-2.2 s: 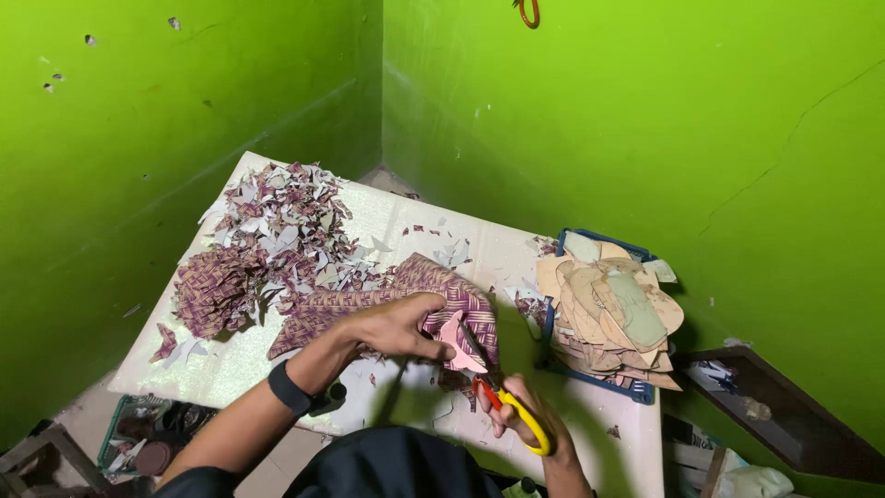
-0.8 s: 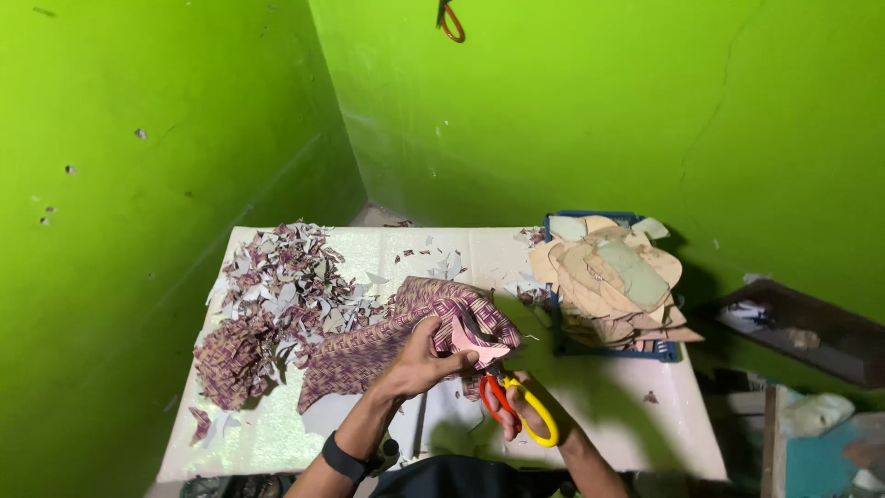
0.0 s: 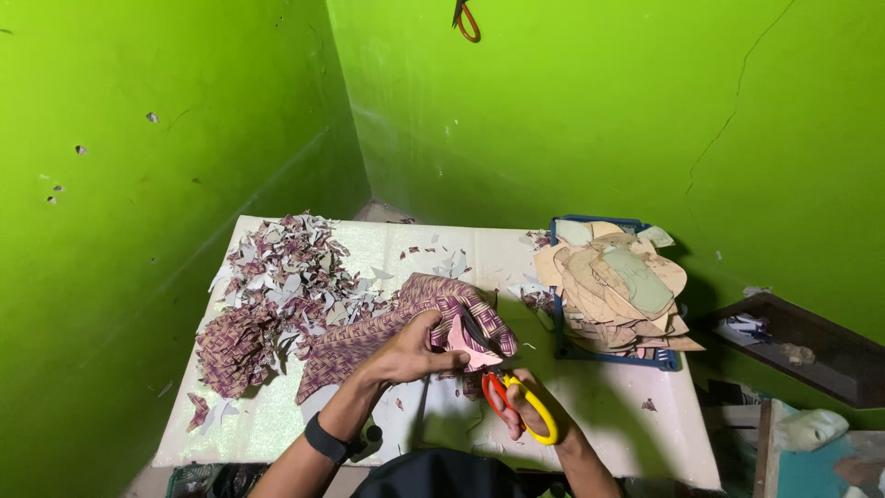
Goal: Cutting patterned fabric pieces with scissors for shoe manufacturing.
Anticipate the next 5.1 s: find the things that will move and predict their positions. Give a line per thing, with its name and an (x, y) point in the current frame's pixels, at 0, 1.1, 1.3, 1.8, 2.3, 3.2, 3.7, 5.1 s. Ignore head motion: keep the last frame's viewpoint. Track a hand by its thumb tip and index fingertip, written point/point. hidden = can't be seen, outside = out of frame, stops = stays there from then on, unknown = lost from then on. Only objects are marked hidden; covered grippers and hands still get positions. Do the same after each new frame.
scissors with yellow and red handles: (503, 379) (509, 390) (501, 392) (498, 384) (494, 308) (409, 313) (385, 309) (352, 314)
purple patterned fabric sheet: (401, 329) (429, 319) (431, 311) (450, 312) (429, 323) stops
pink template with patterned fabric piece: (467, 346) (456, 386) (454, 383) (448, 383) (388, 330) (327, 310) (317, 330) (300, 334)
left hand: (464, 360)/(449, 324) (444, 399)/(446, 366) (444, 395)/(449, 377) (432, 387)/(443, 373) (373, 344)/(419, 310) (314, 321)/(303, 259) (286, 332)/(293, 301) (294, 333)/(294, 334)
right hand: (519, 394)/(504, 411) (532, 398)/(521, 409) (527, 395)/(512, 410) (523, 365)/(501, 390) (522, 306)/(482, 339) (362, 329)/(381, 320) (345, 329)/(359, 321) (320, 329)/(334, 321)

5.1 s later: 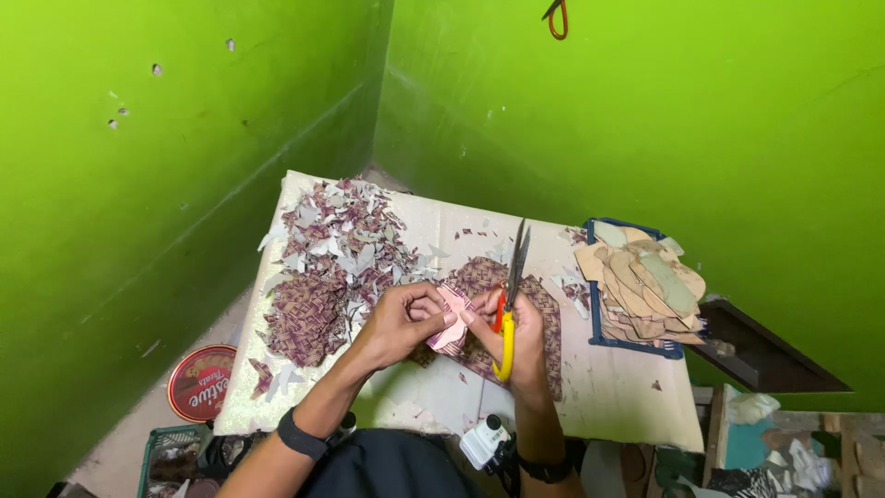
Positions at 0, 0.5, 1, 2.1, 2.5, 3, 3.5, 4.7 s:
scissors with yellow and red handles: (509, 304) (499, 297) (494, 297) (506, 305) (472, 346) (460, 344) (461, 341) (474, 340)
pink template with patterned fabric piece: (451, 318) (449, 309) (443, 310) (445, 276) (395, 242) (408, 248) (416, 254) (427, 263)
left hand: (452, 318)/(445, 317) (448, 313)/(446, 299) (439, 317)/(435, 304) (437, 289)/(434, 264) (404, 255)/(386, 232) (416, 264)/(403, 248) (425, 270)/(415, 253) (436, 276)/(426, 256)
right hand: (468, 315)/(488, 308) (458, 305)/(479, 305) (454, 306)/(476, 302) (466, 311)/(486, 307) (461, 354)/(453, 348) (448, 349)/(436, 340) (445, 347)/(440, 343) (464, 349)/(458, 360)

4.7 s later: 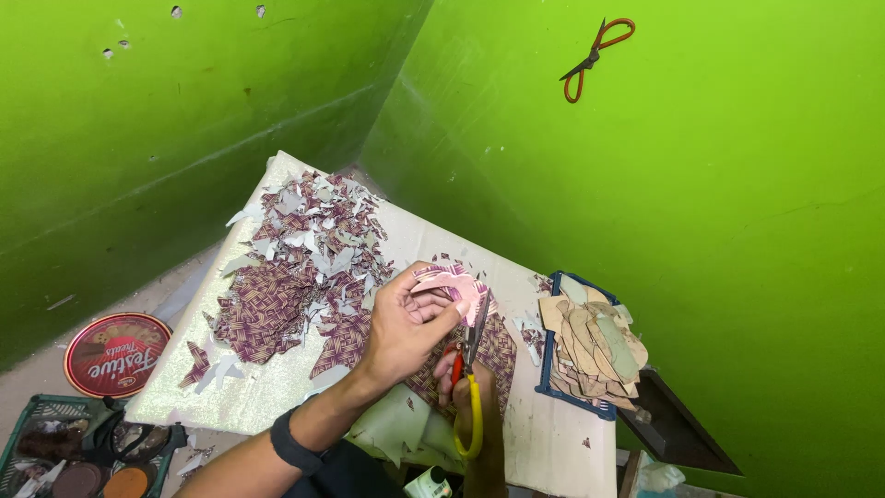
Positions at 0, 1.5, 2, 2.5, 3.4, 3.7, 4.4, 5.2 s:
scissors with yellow and red handles: (469, 373) hidden hidden (507, 361) (556, 412) (560, 443) (608, 431) (573, 386)
pink template with patterned fabric piece: (458, 290) (462, 298) (462, 300) (463, 316) (523, 374) (573, 370) (665, 382) (668, 359)
left hand: (463, 306)/(458, 284) (458, 323)/(466, 296) (461, 323)/(466, 296) (459, 341)/(468, 315) (527, 379)/(528, 371) (573, 376)/(570, 371) (663, 394)/(657, 380) (669, 368)/(661, 356)

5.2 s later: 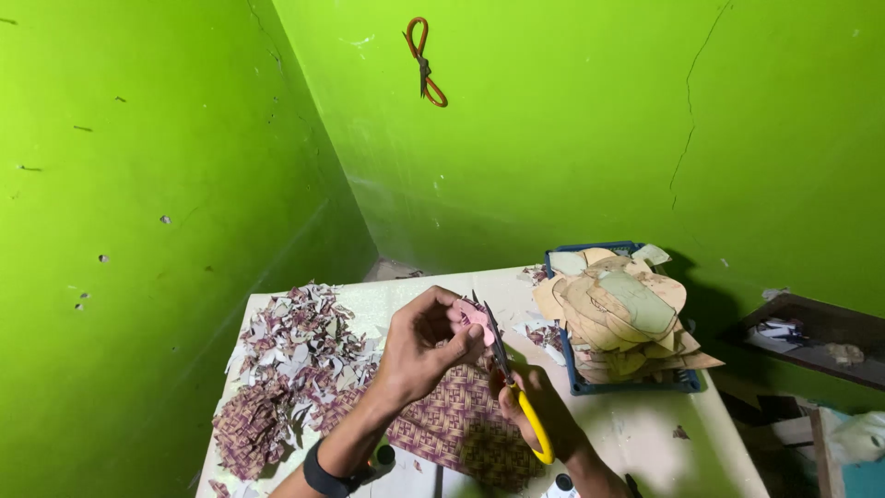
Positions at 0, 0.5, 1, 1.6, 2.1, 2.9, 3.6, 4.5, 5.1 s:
scissors with yellow and red handles: (510, 382) (505, 367) (510, 377) (513, 380) (514, 381) (503, 337) (509, 331) (501, 350) (503, 351)
pink template with patterned fabric piece: (473, 320) (468, 303) (466, 314) (467, 319) (467, 327) (446, 332) (464, 365) (442, 334) (439, 339)
left hand: (474, 330)/(466, 321) (468, 314)/(461, 301) (465, 332)/(461, 316) (462, 340)/(456, 327) (463, 349)/(461, 335) (444, 334)/(435, 328) (458, 372)/(464, 347) (446, 353)/(443, 323) (451, 362)/(443, 318)
right hand: (500, 395)/(498, 372) (502, 380)/(503, 390) (502, 388)/(497, 390) (505, 387)/(504, 397) (512, 398)/(512, 404) (464, 351)/(483, 348) (476, 340)/(490, 335) (466, 364)/(480, 358) (469, 365)/(483, 361)

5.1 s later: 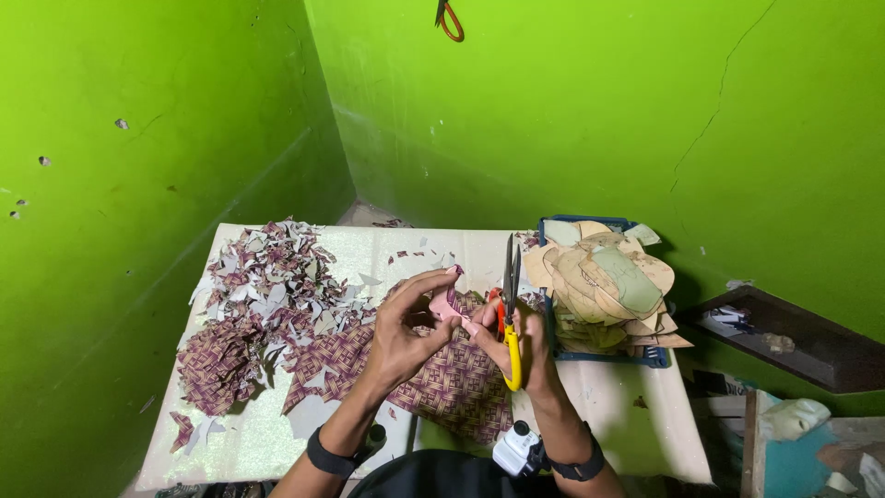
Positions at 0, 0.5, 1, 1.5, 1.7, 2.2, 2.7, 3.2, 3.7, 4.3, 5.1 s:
scissors with yellow and red handles: (509, 317) (508, 330) (502, 356) (504, 354) (506, 353) (510, 351) (513, 352) (510, 361) (511, 389) (461, 390) (429, 420)
pink template with patterned fabric piece: (445, 297) (441, 288) (454, 284) (456, 287) (456, 284) (463, 295) (464, 303) (458, 309) (392, 352) (346, 362) (283, 366)
left hand: (457, 323)/(454, 277) (450, 310)/(446, 260) (452, 303)/(467, 255) (458, 310)/(474, 257) (459, 309)/(474, 253) (467, 314)/(486, 259) (473, 332)/(489, 267) (462, 334)/(482, 270) (357, 383)/(422, 339) (310, 391)/(382, 357) (246, 385)/(322, 376)
right hand: (472, 327)/(487, 325) (480, 331)/(488, 327) (491, 367)/(488, 357) (498, 371)/(494, 365) (502, 368)/(500, 373) (503, 371)/(495, 363) (511, 376)/(506, 362) (511, 380)/(507, 380) (516, 403)/(502, 400) (450, 409)/(471, 407) (407, 441)/(445, 440)

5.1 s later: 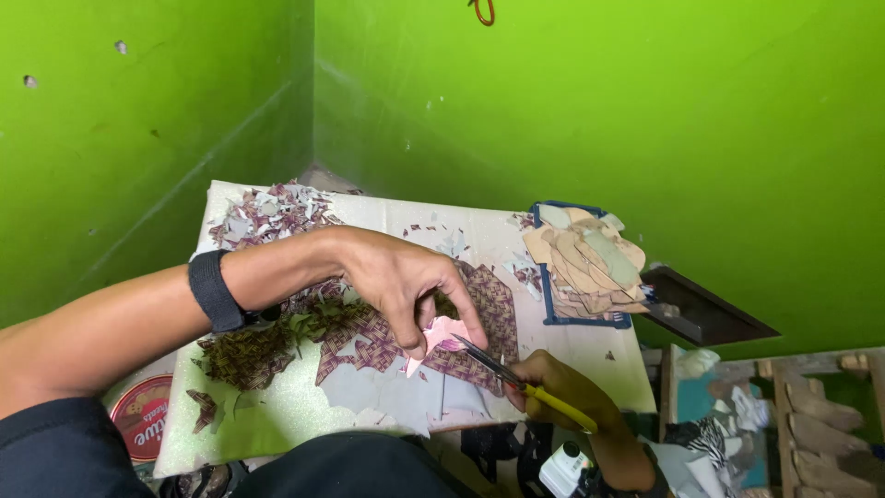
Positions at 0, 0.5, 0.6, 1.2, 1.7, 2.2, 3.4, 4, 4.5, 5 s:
scissors with yellow and red handles: (523, 386) (519, 392) (519, 397) (512, 401) (509, 386) (519, 349) (485, 344) (467, 387) stops
pink template with patterned fabric piece: (441, 338) (443, 349) (445, 356) (443, 368) (456, 335) (446, 301) (444, 332) (421, 299) stops
left hand: (409, 356)/(479, 347) (412, 368)/(486, 363) (414, 376)/(487, 371) (419, 388)/(490, 381) (428, 351)/(500, 333) (448, 314)/(468, 275) (437, 332)/(439, 329) (417, 308)/(416, 302) stops
right hand: (517, 405)/(529, 403) (530, 419)/(531, 412) (524, 423)/(528, 416) (532, 423)/(523, 427) (520, 411)/(505, 420) (487, 348)/(493, 354) (455, 342)/(473, 348) (452, 397)/(477, 396) stops

